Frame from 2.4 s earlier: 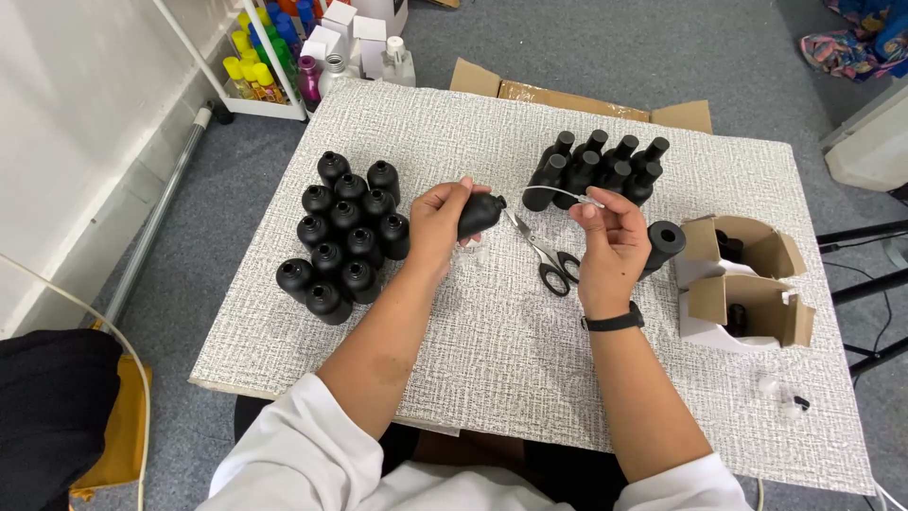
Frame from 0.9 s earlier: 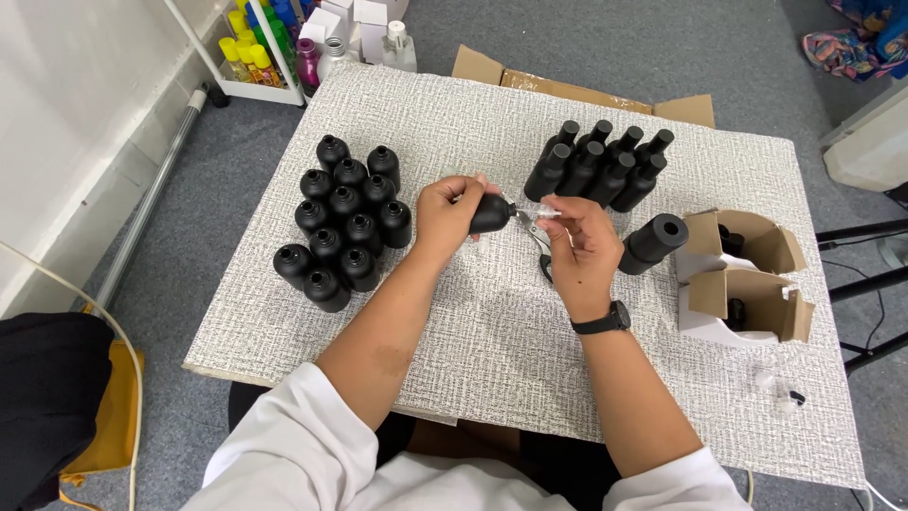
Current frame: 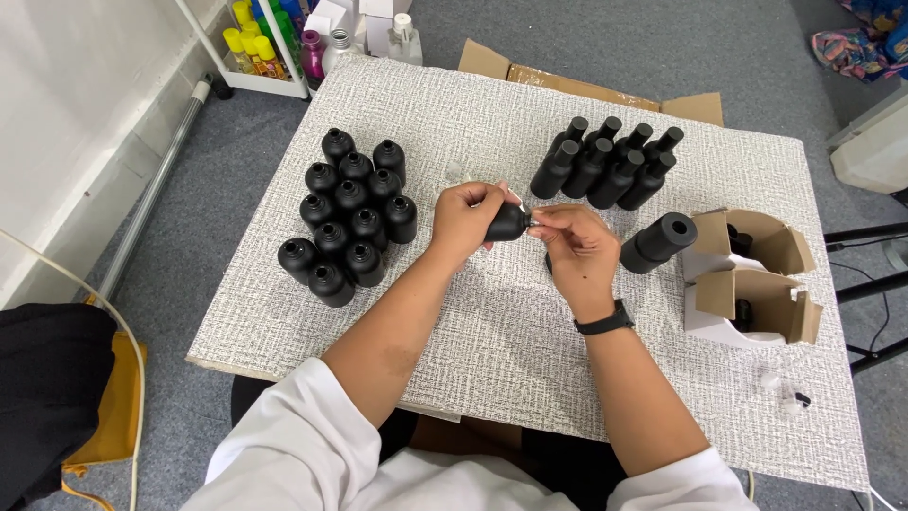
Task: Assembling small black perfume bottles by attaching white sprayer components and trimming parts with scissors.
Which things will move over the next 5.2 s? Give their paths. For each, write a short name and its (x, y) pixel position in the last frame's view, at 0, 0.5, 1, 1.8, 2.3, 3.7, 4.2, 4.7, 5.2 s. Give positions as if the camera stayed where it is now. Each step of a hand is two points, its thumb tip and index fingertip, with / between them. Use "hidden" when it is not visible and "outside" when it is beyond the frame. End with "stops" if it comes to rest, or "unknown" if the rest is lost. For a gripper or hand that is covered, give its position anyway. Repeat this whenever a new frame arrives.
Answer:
right hand: (531, 223)/(537, 217) (528, 226)/(533, 220) (524, 226)/(528, 219) (537, 213)/(532, 251) (526, 224)/(523, 211) (527, 225)/(530, 200) (527, 224)/(531, 214) (529, 217)/(529, 242) (539, 216)/(531, 208)

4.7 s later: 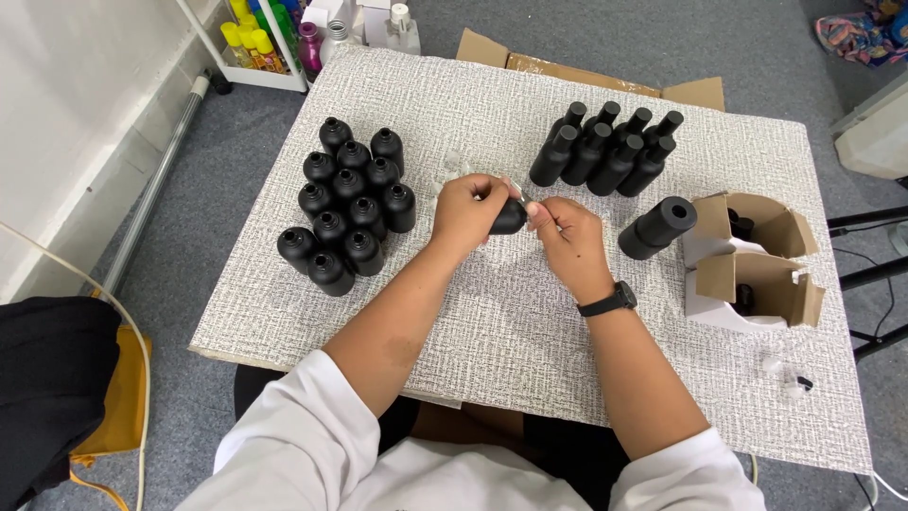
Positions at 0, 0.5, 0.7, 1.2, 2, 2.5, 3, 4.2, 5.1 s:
small black perfume bottle: (506, 216) (499, 211) (491, 206) (497, 213) (505, 215) (496, 209) (497, 215) (517, 217) (525, 236)
left hand: (507, 184)/(516, 195) (498, 177)/(510, 186) (490, 171)/(503, 181) (497, 180)/(509, 191) (503, 184)/(515, 194) (495, 176)/(507, 186) (498, 180)/(509, 192) (538, 229)/(534, 210) (520, 236)/(545, 205)
right hand: (528, 202)/(529, 228) (538, 200)/(530, 192) (527, 210)/(523, 194) (526, 212)/(526, 205) (533, 201)/(529, 238) (522, 212)/(520, 196) (522, 214)/(521, 209) (555, 193)/(547, 232) (619, 194)/(626, 206)

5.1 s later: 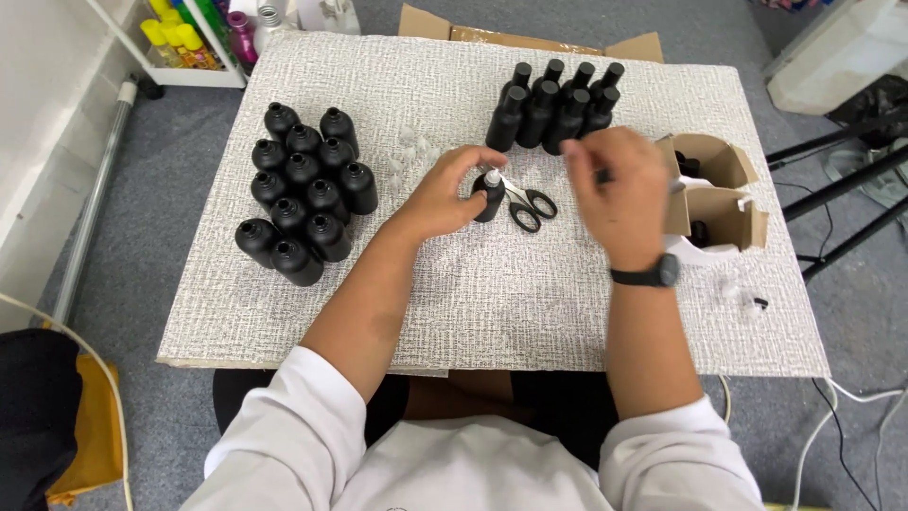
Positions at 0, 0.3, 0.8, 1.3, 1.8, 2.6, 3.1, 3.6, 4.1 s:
open white cardboard box of small parts: (714, 226) (696, 220) (715, 258) (506, 287) (461, 299) (461, 302) (459, 298) stops
black collar ring: hidden hidden hidden hidden hidden hidden hidden (462, 303) (532, 251)
left hand: (482, 198)/(503, 163) (480, 184)/(503, 150) (448, 126)/(463, 124) (481, 388)/(469, 226) (462, 323)/(441, 261) (457, 323)/(442, 268) (455, 323)/(438, 262) (457, 325)/(434, 265) (458, 324)/(430, 265)
right hand: (570, 140)/(578, 151) (659, 241)/(701, 222) (687, 282)/(690, 275) (472, 307)/(464, 302) (459, 317)/(468, 303) (457, 302)/(457, 298) (448, 309)/(446, 293) (453, 317)/(455, 296) (535, 259)/(534, 235)

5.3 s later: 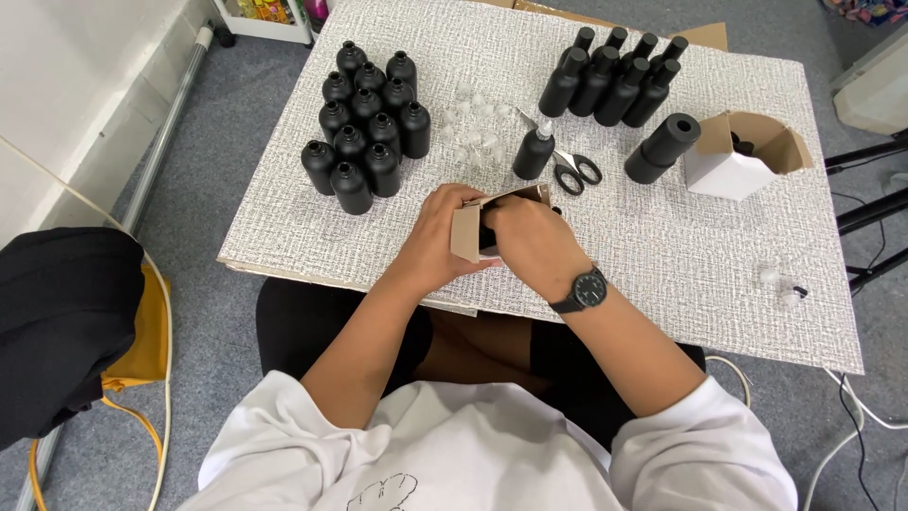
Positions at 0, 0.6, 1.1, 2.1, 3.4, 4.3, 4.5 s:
small black perfume bottle: (533, 153) (533, 153) (533, 153) (533, 153) (533, 153) (530, 146) (531, 129)
open white cardboard box of small parts: (494, 224) (493, 222) (487, 219) (503, 227) (746, 208) stops
black collar ring: (556, 212) (556, 212) (556, 212) (556, 212) (556, 212) (554, 199) (566, 146)
left hand: (495, 265)/(483, 199) (491, 264)/(479, 199) (496, 259)/(479, 198) (508, 273)/(485, 203) (505, 246)/(494, 194) (532, 171)/(523, 135) (541, 153)/(531, 115)
right hand: (503, 225)/(499, 235) (490, 212)/(496, 228) (502, 218)/(493, 212) (522, 272)/(548, 164) (776, 250)/(857, 173) (546, 209)/(543, 202) (577, 145)/(569, 129)

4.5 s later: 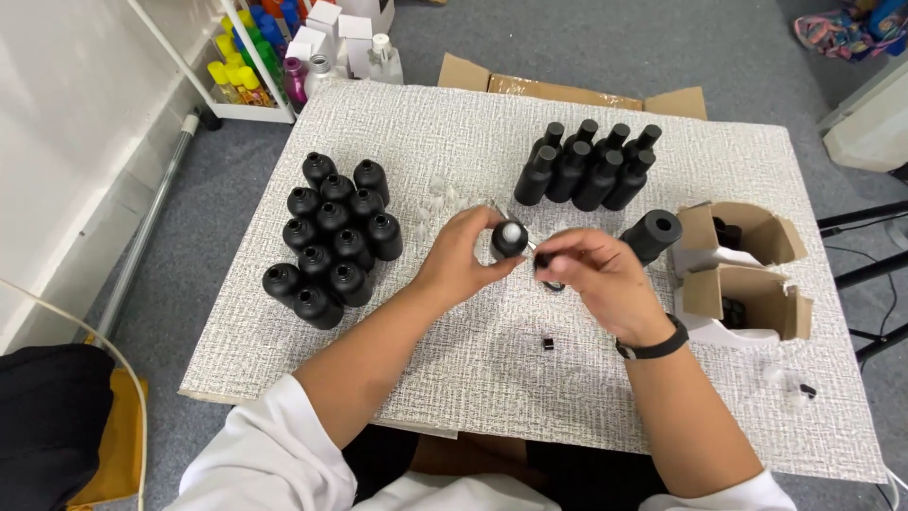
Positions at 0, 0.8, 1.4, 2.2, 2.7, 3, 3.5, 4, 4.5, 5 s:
small black perfume bottle: (506, 241) (495, 246) (501, 231) (497, 239) (498, 246) (499, 248) (497, 250) (495, 259) stops
white sprayer pump with dip tube: (511, 233) (520, 214) (524, 206) (542, 233) (542, 240) (540, 243) hidden hidden hidden hidden
black collar ring: (543, 261) (561, 249) (565, 234) (557, 232) (558, 235) (553, 241) (545, 246) (539, 259) stops
left hand: (518, 266)/(506, 227) (517, 255)/(510, 229) (518, 246)/(512, 213) (517, 247)/(514, 221) (521, 253)/(519, 228) (521, 257)/(518, 233) (515, 256)/(515, 238) (510, 263)/(517, 252) (509, 266)/(513, 259) (509, 266)/(513, 261)
right hand: (554, 264)/(544, 247) (567, 256)/(563, 252) (569, 240)/(575, 239) (556, 244)/(560, 219) (558, 243)/(558, 223) (550, 251)/(551, 232) (544, 256)/(548, 234) (538, 265)/(538, 246) (532, 269)/(530, 255) (529, 269)/(528, 255)

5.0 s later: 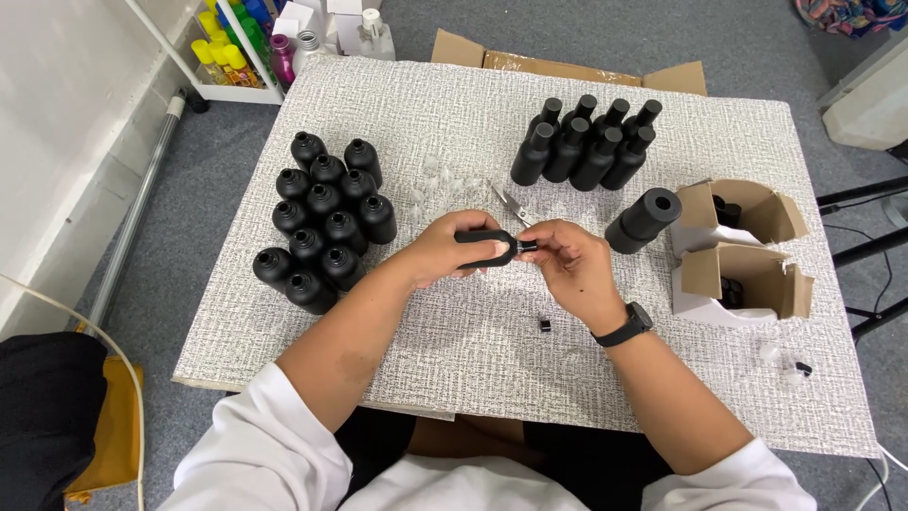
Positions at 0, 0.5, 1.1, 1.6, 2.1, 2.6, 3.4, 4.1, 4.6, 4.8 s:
small black perfume bottle: (484, 247) (484, 235) (480, 223) (484, 234) (484, 237) (485, 241) (494, 240) (491, 236) (500, 250) (499, 250)
black collar ring: (528, 246) (531, 230) (525, 213) (532, 231) (525, 235) hidden hidden hidden hidden hidden
black cylindrical pressing tool: (641, 220) (641, 220) (633, 215) (590, 223) (572, 229) (569, 235) (572, 233) (571, 233) (587, 227) (585, 231)
left hand: (502, 248)/(506, 243) (499, 237)/(504, 228) (493, 228)/(496, 212) (503, 241)/(504, 218) (502, 244)/(499, 225) (501, 253)/(496, 236) (514, 248)/(506, 233) (511, 252)/(503, 232) (509, 257)/(512, 265) (513, 264)/(504, 268)
right hand: (522, 250)/(521, 236) (560, 215)/(588, 175) (618, 215)/(636, 185) (635, 188)/(618, 201) (580, 204)/(587, 204) (571, 208)/(580, 211) (579, 202)/(583, 212) (579, 201)/(583, 212) (597, 196)/(604, 200) (590, 200)/(595, 203)

